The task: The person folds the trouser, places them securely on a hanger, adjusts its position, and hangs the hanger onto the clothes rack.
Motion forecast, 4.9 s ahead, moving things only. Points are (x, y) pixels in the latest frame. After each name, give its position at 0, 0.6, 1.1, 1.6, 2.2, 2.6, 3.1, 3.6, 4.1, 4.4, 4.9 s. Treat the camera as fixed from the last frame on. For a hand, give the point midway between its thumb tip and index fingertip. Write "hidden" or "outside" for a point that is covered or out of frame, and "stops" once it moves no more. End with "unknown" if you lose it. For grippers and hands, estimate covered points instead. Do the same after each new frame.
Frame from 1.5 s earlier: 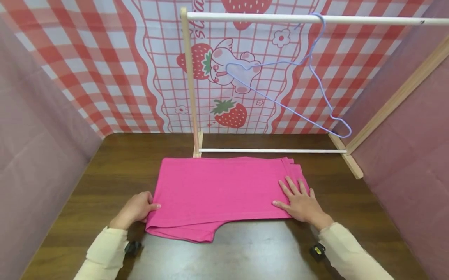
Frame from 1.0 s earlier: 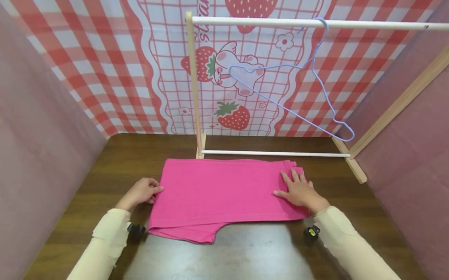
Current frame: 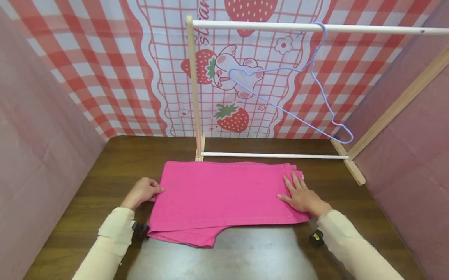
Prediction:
right hand: (284, 185) (284, 187) (286, 187) (291, 173) (295, 144) (299, 125) (310, 91) (317, 63) (318, 53) (312, 58) (305, 65)

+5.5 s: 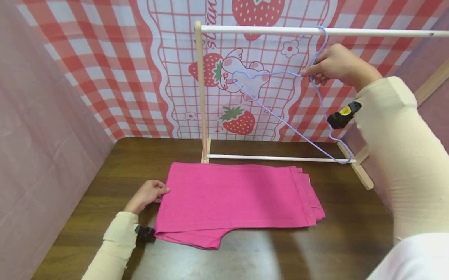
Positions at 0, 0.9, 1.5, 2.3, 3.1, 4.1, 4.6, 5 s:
lavender wire hanger: (302, 101) (295, 89) (294, 99) (283, 122) (281, 146) (253, 179) (241, 184) (230, 187)
right hand: (306, 77) (301, 62) (302, 77) (290, 100) (285, 126) (268, 159) (257, 165) (246, 171)

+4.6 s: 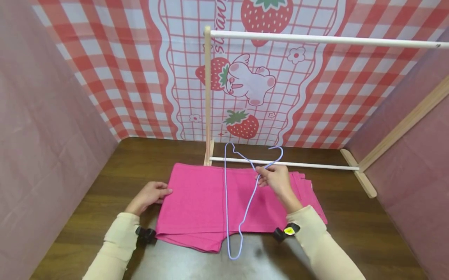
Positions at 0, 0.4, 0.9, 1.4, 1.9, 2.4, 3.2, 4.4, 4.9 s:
pink trousers: (236, 201) (236, 201) (236, 201) (236, 201) (240, 202) (246, 205) (252, 211) stops
lavender wire hanger: (244, 187) (232, 191) (227, 194) stops
left hand: (177, 190) (177, 190) (177, 188) (179, 188) (189, 184) (208, 186) (234, 196) (232, 209) (235, 204)
right hand: (260, 169) (249, 174) (244, 181) (243, 182) (244, 182) (242, 182) (240, 184) stops

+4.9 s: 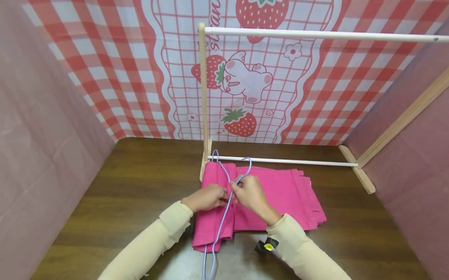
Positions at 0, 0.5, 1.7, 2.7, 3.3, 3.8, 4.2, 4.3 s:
pink trousers: (250, 212) (251, 211) (251, 211) (259, 198) stops
lavender wire hanger: (224, 196) (224, 196) (225, 196) (212, 199) (198, 199) (196, 199) stops
left hand: (234, 203) (230, 196) (214, 214) (210, 182) (203, 172) stops
right hand: (235, 185) (235, 185) (236, 186) (217, 182) (198, 184) stops

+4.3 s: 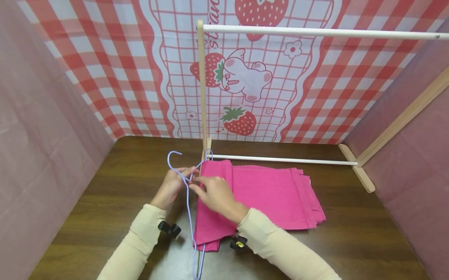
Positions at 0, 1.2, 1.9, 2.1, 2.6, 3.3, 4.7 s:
pink trousers: (258, 198) (256, 208) (258, 195) (257, 191) (244, 194) (264, 184) (271, 195)
lavender wire hanger: (194, 198) (190, 199) (191, 199) (192, 198) (199, 197) (210, 192) (218, 189)
left hand: (201, 169) (197, 172) (197, 171) (196, 170) (202, 169) (208, 166) (216, 162)
right hand: (196, 182) (233, 187) (214, 182) (208, 174) (220, 155) (280, 157) (299, 188)

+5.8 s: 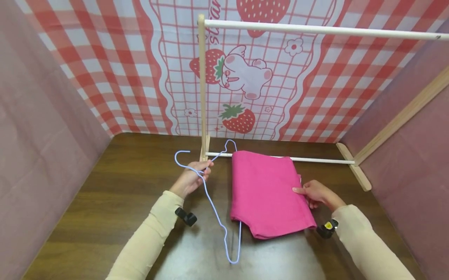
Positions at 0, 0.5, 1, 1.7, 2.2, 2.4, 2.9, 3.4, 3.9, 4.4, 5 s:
lavender wire hanger: (217, 189) (218, 188) (220, 187) (219, 188) (219, 188) (219, 188) (220, 188) (223, 187) (224, 185) (225, 184) (229, 184)
left hand: (216, 163) (219, 162) (219, 161) (218, 162) (219, 162) (219, 162) (220, 161) (223, 161) (225, 160) (226, 159) (229, 159)
right hand: (301, 193) (295, 172) (296, 172) (307, 209) (307, 207) (308, 205) (301, 198) (286, 188) (262, 184) (237, 187) (227, 194)

